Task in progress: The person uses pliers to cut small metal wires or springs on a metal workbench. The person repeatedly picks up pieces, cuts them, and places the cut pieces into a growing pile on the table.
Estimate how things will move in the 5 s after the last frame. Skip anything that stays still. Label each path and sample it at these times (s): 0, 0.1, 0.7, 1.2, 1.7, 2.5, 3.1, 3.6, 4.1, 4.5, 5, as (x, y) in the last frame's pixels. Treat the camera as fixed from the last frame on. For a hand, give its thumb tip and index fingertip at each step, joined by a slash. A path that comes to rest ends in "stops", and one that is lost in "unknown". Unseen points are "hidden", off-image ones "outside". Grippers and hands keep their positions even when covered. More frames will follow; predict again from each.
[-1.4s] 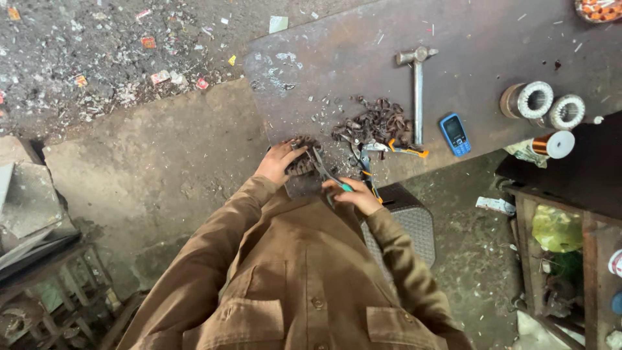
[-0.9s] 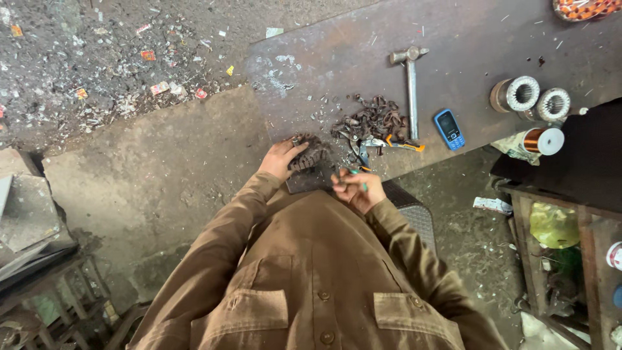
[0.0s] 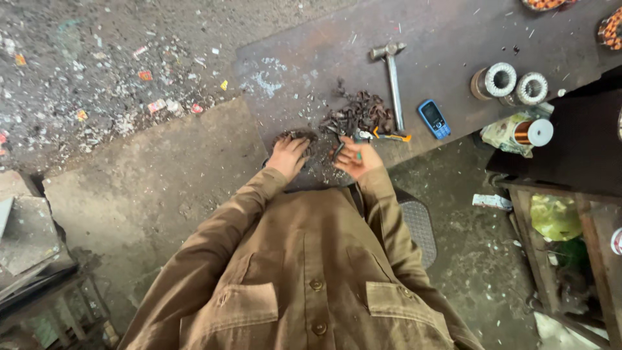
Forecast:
green-handled long-nose pliers: (348, 150) (350, 153) (340, 159) (336, 149) (329, 151) (325, 161) (332, 150) (326, 145) (328, 161) (331, 164) (357, 158)
small clump of burnt wire: (340, 87) (318, 72) (282, 57) stops
right hand: (347, 144)/(341, 136) (347, 156)/(341, 147) (355, 170)/(344, 165) (357, 157)/(348, 157) (349, 159)/(345, 164) (340, 180)/(333, 177) (350, 168)/(342, 153) (352, 146)/(348, 148) (353, 175)/(350, 169) (339, 180)/(335, 177) (356, 165)/(348, 160)

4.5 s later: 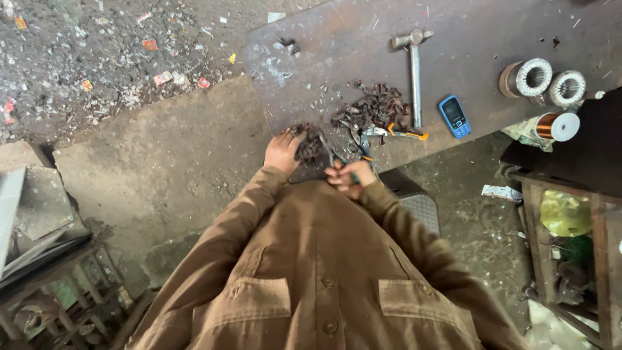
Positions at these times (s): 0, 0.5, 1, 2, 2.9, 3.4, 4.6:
green-handled long-nose pliers: (332, 158) (360, 152) (347, 147) (336, 149) (327, 158) (344, 148) (340, 159)
left hand: (301, 156)/(304, 136) (316, 155)/(312, 136) (313, 153)/(312, 135) (311, 157)/(314, 134) (309, 157)/(311, 132) (310, 158)/(308, 132) (300, 162)/(310, 140)
right hand: (340, 175)/(336, 172) (358, 160)/(350, 154) (364, 158)/(356, 156) (354, 157)/(347, 159) (343, 173)/(337, 169) (364, 171)/(355, 153) (351, 177)/(344, 170)

